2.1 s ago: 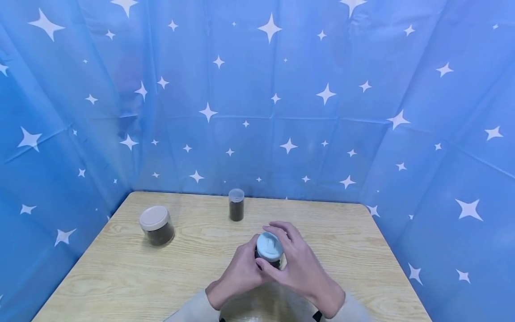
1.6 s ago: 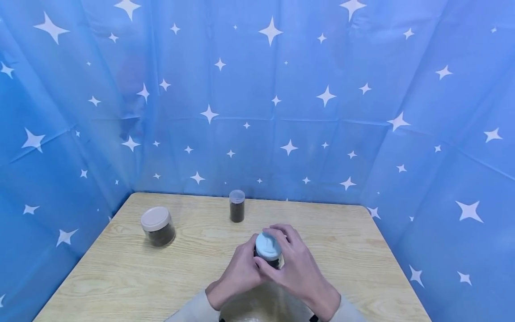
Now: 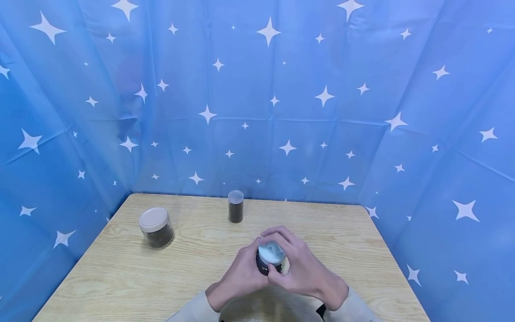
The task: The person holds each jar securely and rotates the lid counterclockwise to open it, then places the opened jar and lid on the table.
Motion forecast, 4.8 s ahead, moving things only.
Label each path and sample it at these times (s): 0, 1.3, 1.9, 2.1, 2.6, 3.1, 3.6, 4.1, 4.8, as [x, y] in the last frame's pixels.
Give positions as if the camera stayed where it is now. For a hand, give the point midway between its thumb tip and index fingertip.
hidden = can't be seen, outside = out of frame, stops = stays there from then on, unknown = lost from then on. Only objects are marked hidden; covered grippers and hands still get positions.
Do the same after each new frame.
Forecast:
light blue lid: [271, 251] [276, 247] [287, 236] [293, 231] [302, 230] [308, 232] [310, 234] [311, 237] [311, 238]
small round glass jar with dark contents: [267, 262] [267, 260] [268, 257] [268, 257] [267, 256] [268, 256] [267, 254] [266, 251] [270, 241]
left hand: [284, 260] [285, 261] [285, 262] [284, 262] [284, 261] [285, 261] [283, 260] [281, 255] [283, 244]
right hand: [270, 256] [276, 251] [286, 239] [292, 233] [303, 229] [308, 231] [310, 233] stops

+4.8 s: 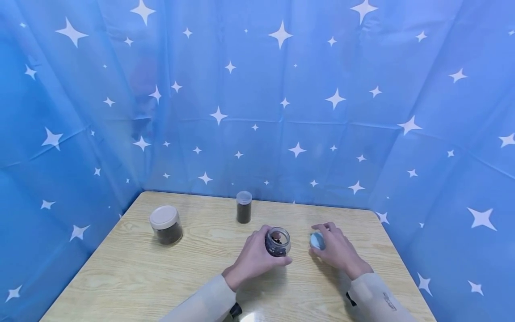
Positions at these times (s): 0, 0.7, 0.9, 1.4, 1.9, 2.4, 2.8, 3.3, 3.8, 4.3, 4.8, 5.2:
small round glass jar with dark contents: [278, 242] [291, 236] stops
slim plastic jar with dark contents: [244, 211] [244, 211] [244, 211] [244, 211] [244, 211] [244, 211] [244, 211] [244, 211] [244, 212] [245, 216] [257, 228] [265, 238]
translucent plastic lid: [244, 197] [244, 197] [244, 197] [244, 197] [244, 197] [244, 197] [244, 197] [244, 197] [244, 199] [244, 203] [260, 215] [271, 228]
left hand: [291, 247] [303, 243] [305, 244] [307, 242] [301, 240] [283, 223] [258, 210] [245, 206] [250, 206] [253, 211] [268, 224] [278, 237]
right hand: [317, 239] [324, 234] [325, 232] [323, 231] [323, 232] [321, 232] [318, 233] [310, 233] [302, 233] [294, 232] [289, 228] [279, 225]

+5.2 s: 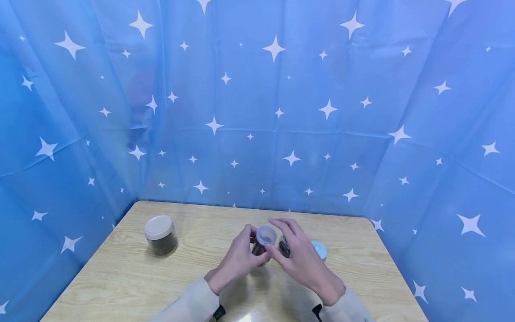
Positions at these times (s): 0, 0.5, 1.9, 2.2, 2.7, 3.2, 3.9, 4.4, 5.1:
slim plastic jar with dark contents: [261, 246] [265, 254] [269, 263] stops
translucent plastic lid: [266, 235] [274, 243] [275, 251] [276, 254] [272, 254] [273, 253] [275, 254] [274, 257] [274, 252]
left hand: [273, 245] [280, 254] [288, 264] [287, 270] [284, 270] [284, 271] [285, 272] [286, 274] [285, 266]
right hand: [274, 233] [271, 241] [272, 252] [273, 255] [267, 254] [267, 253] [271, 255] [271, 260] [270, 253]

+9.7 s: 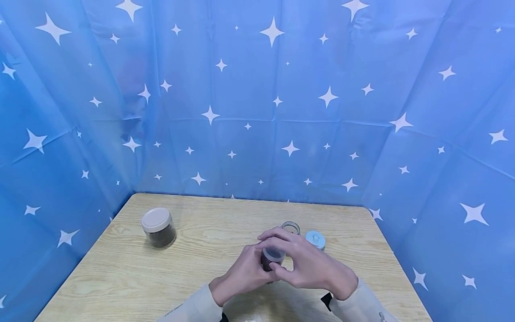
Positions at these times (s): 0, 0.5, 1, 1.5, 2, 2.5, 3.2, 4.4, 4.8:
left hand: [288, 265] [284, 263] [287, 257] [286, 255] [288, 256] [288, 259] [290, 263] [287, 259] [288, 256]
right hand: [270, 257] [269, 247] [269, 247] [269, 247] [271, 249] [272, 251] [273, 256] [269, 247] [269, 248]

